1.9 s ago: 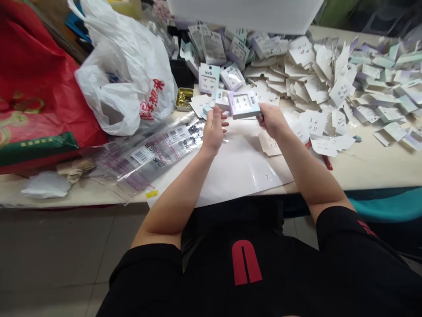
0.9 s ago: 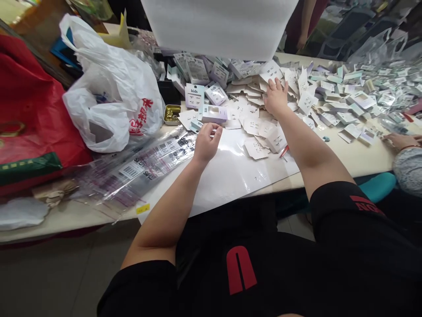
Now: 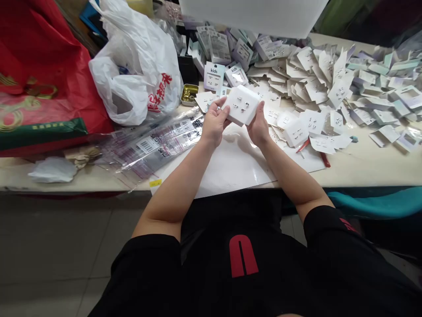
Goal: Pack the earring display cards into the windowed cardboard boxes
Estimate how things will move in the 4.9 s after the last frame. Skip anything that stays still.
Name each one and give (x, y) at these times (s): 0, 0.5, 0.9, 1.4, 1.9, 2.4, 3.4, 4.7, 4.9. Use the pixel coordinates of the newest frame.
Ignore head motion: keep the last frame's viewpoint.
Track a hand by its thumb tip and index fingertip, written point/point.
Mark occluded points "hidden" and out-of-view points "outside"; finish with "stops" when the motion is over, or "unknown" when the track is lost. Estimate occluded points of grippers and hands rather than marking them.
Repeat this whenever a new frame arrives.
white earring display card: (241, 105) (254, 112) (251, 117) (249, 118) (246, 120) (252, 117) (251, 102) (246, 112) (241, 108)
left hand: (228, 103)/(227, 99) (245, 115)/(244, 116) (245, 110)/(248, 123) (245, 112)/(244, 127) (252, 115)/(248, 125) (242, 109)/(248, 125) (241, 113)/(239, 113) (236, 110)/(236, 109) (229, 105)/(229, 95)
right hand: (257, 97)/(242, 95) (267, 96)/(242, 105) (269, 98)/(239, 110) (266, 100)/(237, 111) (263, 104)/(235, 121) (267, 101)/(240, 109) (268, 99)/(250, 101) (257, 105)/(257, 112) (258, 104)/(248, 112)

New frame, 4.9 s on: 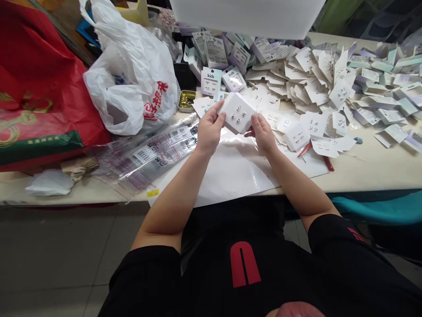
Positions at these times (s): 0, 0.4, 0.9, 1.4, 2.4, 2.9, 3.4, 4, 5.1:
white earring display card: (238, 114) (243, 125) (242, 126) (261, 112) (269, 105) (263, 110) (251, 123) (251, 127) (254, 130)
purple and mint windowed box: (221, 96) (221, 96) (221, 96) (221, 96) (257, 75) (242, 113) (249, 120) (254, 123) (256, 129)
left hand: (226, 111)/(226, 101) (229, 114)/(237, 108) (235, 113)/(239, 118) (199, 99)/(199, 99) (238, 91)/(214, 67) (235, 128)/(222, 97) (240, 126)/(232, 105) (241, 125)/(234, 105) (237, 125)/(242, 110)
right hand: (255, 110)/(246, 117) (257, 110)/(228, 131) (258, 109)/(228, 125) (274, 102)/(249, 109) (285, 99)/(259, 101) (283, 89)/(249, 108) (248, 109)/(242, 132) (245, 116)/(244, 128) (251, 114)/(246, 137)

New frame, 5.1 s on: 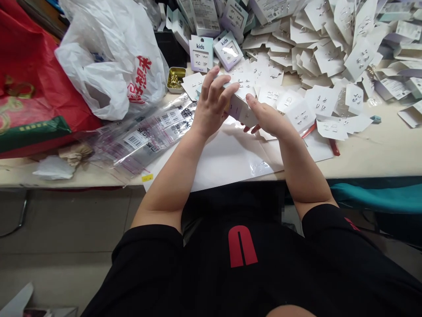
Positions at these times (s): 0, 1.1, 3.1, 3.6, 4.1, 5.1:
left hand: (231, 105)/(236, 87) (228, 107)/(239, 92) (227, 93)/(238, 79) (214, 82)/(231, 66) (227, 86)/(236, 77) (241, 101)/(228, 80)
right hand: (244, 91)/(240, 118) (244, 95)/(243, 120) (219, 120)/(227, 77) (228, 117)/(233, 90) (238, 120)/(237, 76) (237, 124)/(233, 82)

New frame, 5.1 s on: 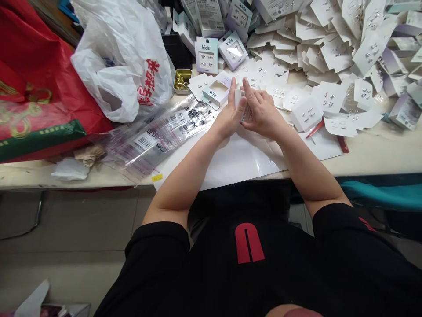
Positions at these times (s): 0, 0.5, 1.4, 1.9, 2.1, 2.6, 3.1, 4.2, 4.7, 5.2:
purple and mint windowed box: (243, 106) (241, 105) (230, 102) (242, 91) (244, 90) (238, 57) hidden (245, 36) stops
left hand: (248, 99)/(234, 79) (236, 88)/(237, 77) (208, 71)/(237, 92) (228, 79)/(238, 96) (225, 78)/(236, 98) (187, 64)/(219, 75) (194, 60)/(216, 74) (225, 80)/(232, 87) (225, 80)/(229, 98) (240, 89)/(245, 101)
right hand: (243, 123)/(239, 81) (239, 124)/(234, 76) (244, 104)/(240, 100) (258, 81)/(247, 98) (261, 78)/(249, 98) (249, 50)/(254, 64) (236, 62)/(233, 71) (252, 81)/(244, 90) (242, 88)/(242, 75) unknown

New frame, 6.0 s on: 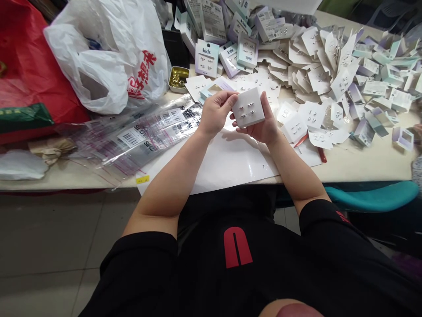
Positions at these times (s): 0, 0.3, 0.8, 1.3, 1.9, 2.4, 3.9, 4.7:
white earring display card: (249, 107) (248, 103) (254, 97) (257, 95) (252, 103) (253, 118) (257, 123) (261, 118)
purple and mint windowed box: (212, 89) (212, 89) (220, 91) (235, 94) (233, 97) (240, 107) (248, 117) (254, 116)
left hand: (238, 92)/(241, 100) (226, 85)/(227, 88) (226, 106)/(208, 83) (244, 117)/(234, 90) (237, 114)/(228, 81) (239, 117)/(239, 90) (245, 126)/(248, 99) (247, 120)/(255, 99)
right hand: (261, 87)/(230, 106) (258, 88)/(233, 104) (263, 86)/(240, 98) (271, 82)/(243, 93) (260, 88)/(242, 101) (252, 94)/(241, 118) (250, 100)/(249, 128) (273, 82)/(250, 121)

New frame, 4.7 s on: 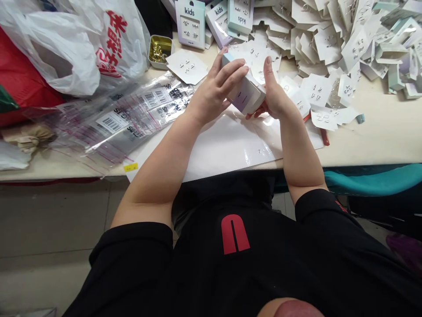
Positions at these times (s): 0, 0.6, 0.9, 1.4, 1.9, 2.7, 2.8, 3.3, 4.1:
white earring display card: (256, 95) (244, 68) (246, 81) (232, 68) hidden hidden hidden hidden hidden
purple and mint windowed box: (240, 87) (229, 70) (234, 80) (231, 70) (233, 76) (237, 85) (234, 81) (233, 83) (223, 77)
left hand: (239, 99)/(248, 72) (229, 93)/(226, 45) (235, 103)/(236, 57) (238, 93)/(234, 43) (230, 71)/(242, 62) (237, 71)/(236, 51) (231, 65)/(234, 51) (225, 65)/(232, 62) (200, 47)/(225, 81)
right hand: (268, 46)/(243, 100) (238, 73)/(251, 86) (231, 85)/(243, 91) (237, 93)/(232, 45) (227, 97)/(230, 67) (220, 102)/(228, 43) (218, 103)/(230, 45) (227, 105)/(225, 64) (233, 85)/(232, 75)

